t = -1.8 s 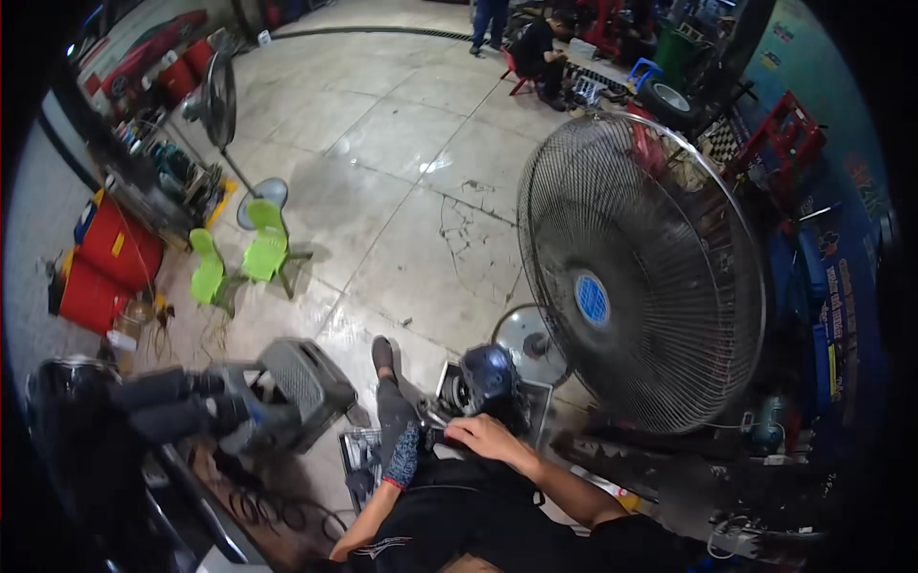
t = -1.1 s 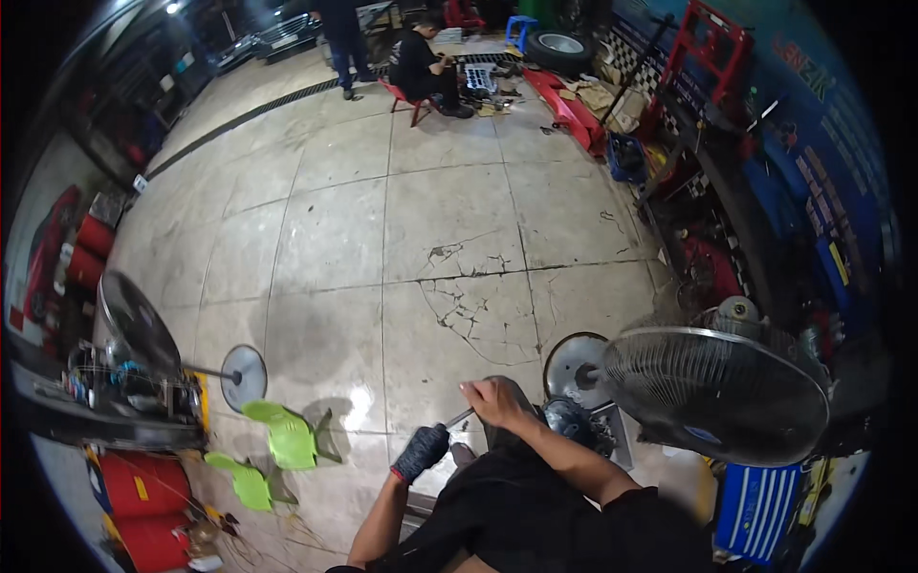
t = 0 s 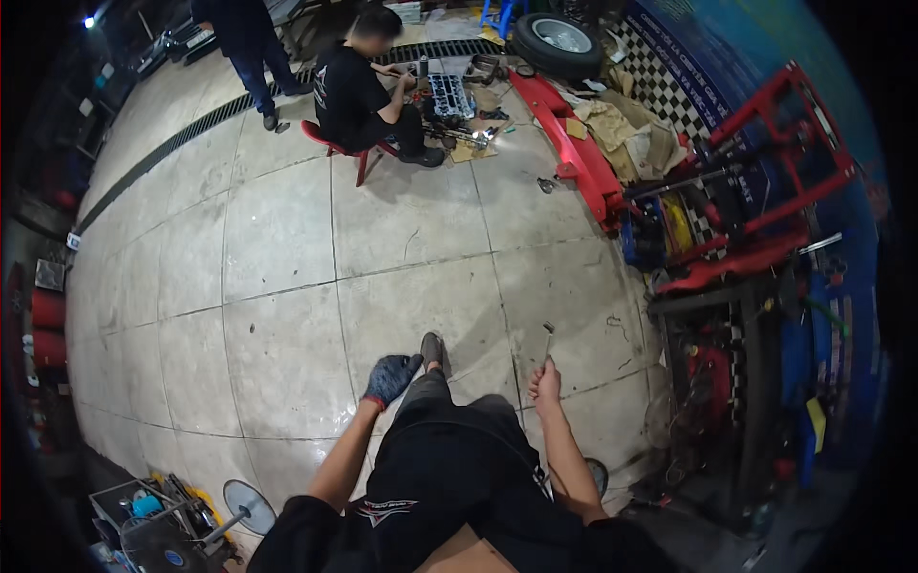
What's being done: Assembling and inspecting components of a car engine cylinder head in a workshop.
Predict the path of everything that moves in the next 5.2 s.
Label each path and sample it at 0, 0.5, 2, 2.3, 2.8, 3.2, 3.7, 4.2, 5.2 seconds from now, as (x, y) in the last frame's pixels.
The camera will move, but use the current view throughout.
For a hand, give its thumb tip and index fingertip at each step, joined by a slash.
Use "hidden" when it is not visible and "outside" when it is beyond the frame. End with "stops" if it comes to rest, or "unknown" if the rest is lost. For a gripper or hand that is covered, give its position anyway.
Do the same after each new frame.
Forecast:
left hand: (419, 357)/(408, 372) (416, 230)/(417, 234) (430, 132)/(425, 143) (433, 140)/(432, 144) (436, 127)/(433, 137) (429, 128)/(431, 129) (422, 129)/(420, 131) (425, 131)/(425, 133) (431, 128)/(431, 134)
right hand: (548, 355)/(542, 375) (591, 446)/(591, 450) (548, 147)/(543, 151) (552, 141)/(547, 148) (556, 159)/(552, 165) (554, 153)/(549, 157) (556, 168)/(552, 172) (555, 164)/(551, 168) (549, 161)/(546, 164)

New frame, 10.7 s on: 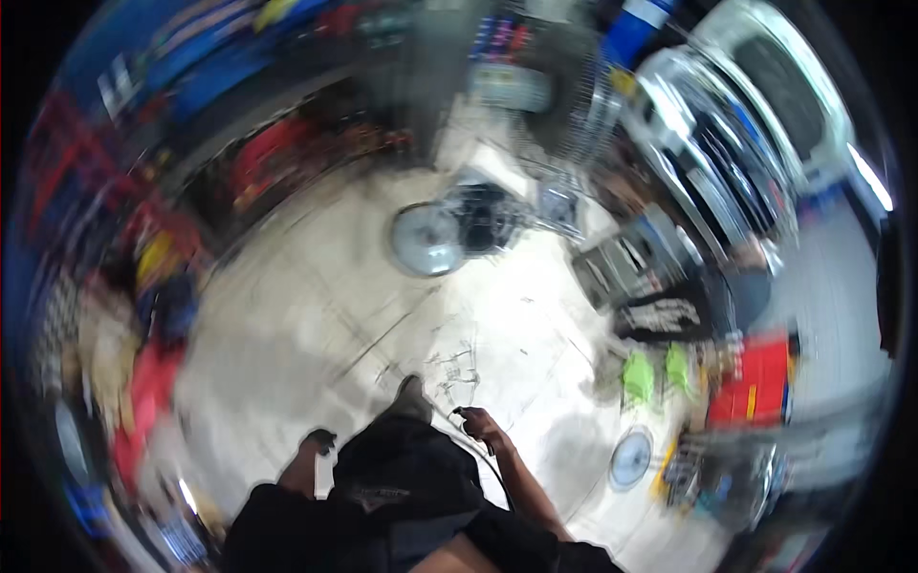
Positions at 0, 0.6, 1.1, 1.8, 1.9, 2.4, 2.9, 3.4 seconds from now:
short silver socket wrench: (468, 417) (593, 303) (610, 240) (622, 171) (616, 159) (572, 74) (541, 35) (503, 7)
left hand: (335, 433)/(334, 439) (546, 263)/(543, 267) (594, 236)/(584, 235) (620, 164)/(617, 165) (614, 156)/(612, 158) (562, 66)/(559, 68) (519, 29)/(526, 38) (495, 34)/(501, 37)
right hand: (460, 421)/(451, 412) (596, 302)/(586, 300) (617, 249)/(611, 252) (623, 173)/(621, 176) (619, 159)/(616, 163) (584, 77)/(580, 82) (548, 35)/(551, 41) (513, 9)/(511, 10)

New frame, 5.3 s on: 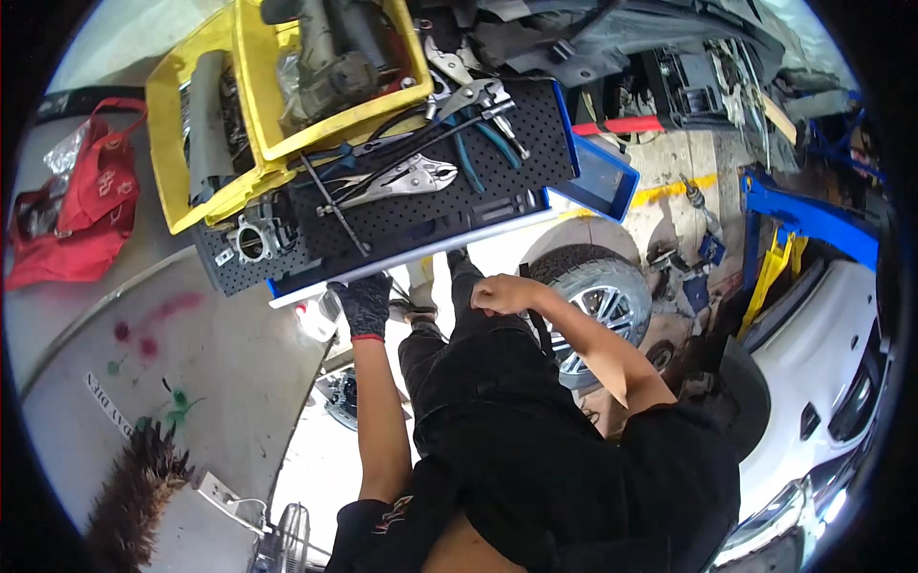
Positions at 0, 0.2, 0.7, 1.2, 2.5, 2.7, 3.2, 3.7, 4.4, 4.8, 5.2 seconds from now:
long steel T-handle socket wrench: (480, 103) (480, 103) (480, 103) (480, 103) (480, 103) (480, 103) (480, 103) (483, 244) (460, 285) (442, 352) (419, 373)
T-handle wrench with orange grip: hidden hidden hidden (442, 216) (436, 238) (428, 228) (434, 255) stops
deep blue tool cart drawer: hidden hidden (388, 203) (424, 249) (436, 264) stops
shallow blue tool cart drawer: (413, 244) (400, 226) (370, 185) (370, 185) hidden hidden hidden hidden hidden hidden hidden
left hand: (344, 277)/(362, 258) (322, 233)/(357, 218) (325, 311)/(350, 302) (377, 338)/(390, 336) (386, 345)/(399, 348) (386, 347)/(396, 351) (380, 341)/(394, 342) (384, 340)/(397, 342) (393, 365)/(394, 360) (388, 364)/(399, 356) (415, 355)/(418, 347)
right hand: (475, 297)/(476, 299) (473, 246)/(472, 252) (422, 184)/(408, 183) (460, 283)/(457, 287) (463, 264)/(466, 260) (440, 261)/(442, 258) (473, 283)/(483, 270) (490, 262)/(492, 261) (459, 283)/(457, 294) (451, 369)/(441, 374) (425, 379)/(420, 382)

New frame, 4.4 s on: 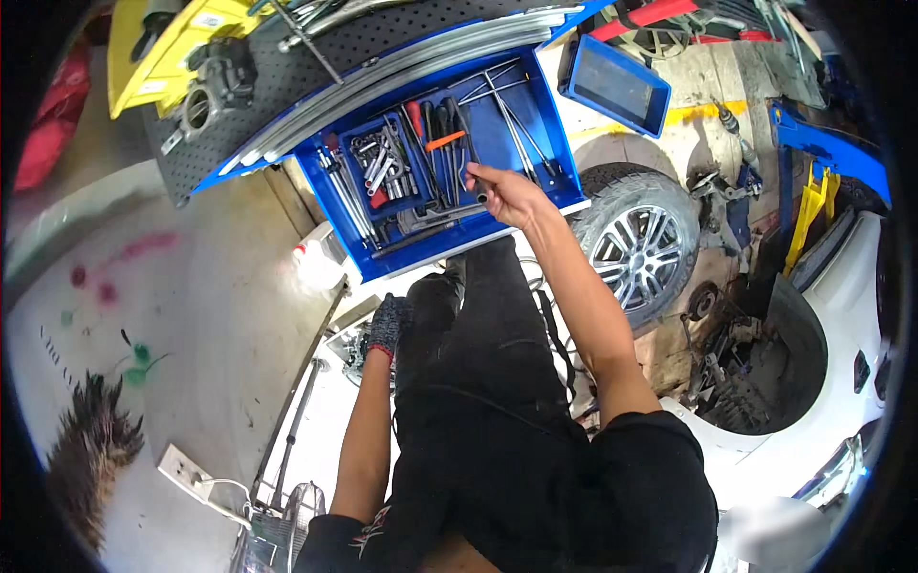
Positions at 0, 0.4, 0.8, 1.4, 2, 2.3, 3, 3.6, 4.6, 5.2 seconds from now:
long steel T-handle socket wrench: (472, 152) (433, 499) (423, 313) (354, 176) (339, 180) (332, 153) (307, 308) (360, 355) (374, 379) (423, 371)
deep blue tool cart drawer: (438, 165) (438, 165) (438, 165) (438, 165) (438, 165) (438, 165) (438, 170) (416, 143) (429, 162) (429, 162)
left hand: (401, 307)/(403, 302) (382, 287)/(399, 278) (419, 270)/(422, 258) (378, 210)/(380, 207) (376, 193)/(378, 191) (390, 195)/(389, 196) (355, 333)/(365, 332) (426, 371)/(432, 366) (427, 402)/(430, 396) (472, 403)/(474, 398)
right hand: (470, 164)/(470, 179) (470, 262)/(455, 276) (436, 301)/(430, 310) (499, 165)/(514, 153) (502, 161)/(511, 158) (500, 162)/(510, 160) (510, 209)/(515, 208) (474, 178)/(485, 174) (450, 196)/(446, 186) (392, 166)/(379, 171)

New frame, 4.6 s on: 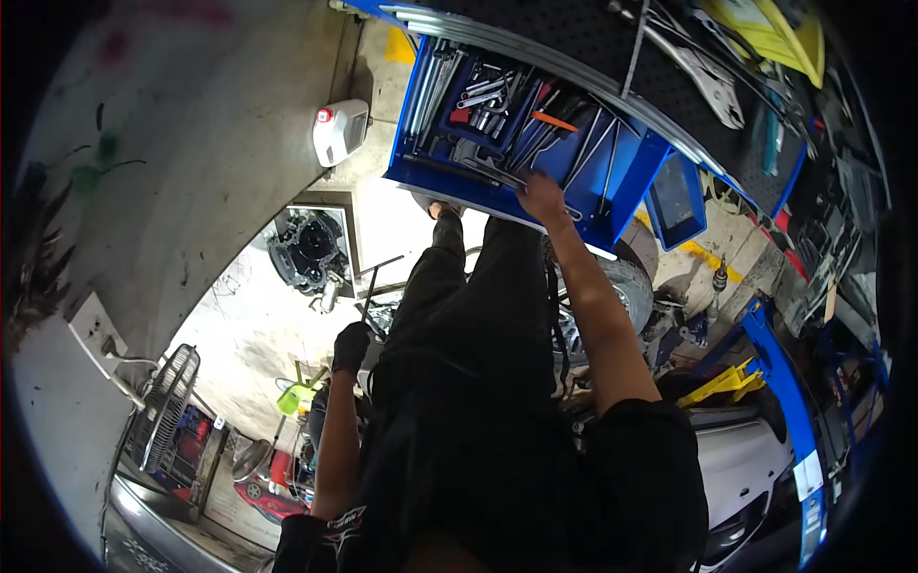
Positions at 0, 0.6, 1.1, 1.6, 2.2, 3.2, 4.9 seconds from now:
long steel T-handle socket wrench: (366, 308) (404, 334) (411, 312) (418, 290) (359, 294) (274, 370) (154, 304)
deep blue tool cart drawer: (524, 150) (524, 150) (524, 150) (532, 105) hidden hidden hidden
left hand: (365, 335)/(369, 330) (402, 358)/(404, 354) (407, 348)/(409, 343) (423, 299)/(430, 297) (378, 318)/(379, 310) (275, 394)/(280, 388) (158, 316)/(159, 316)
right hand: (520, 187)/(523, 175) (495, 121)/(480, 114) (497, 147)/(489, 127) (527, 149)/(531, 140) (345, 272)/(326, 261) (262, 346)/(266, 341) (139, 252)/(141, 254)

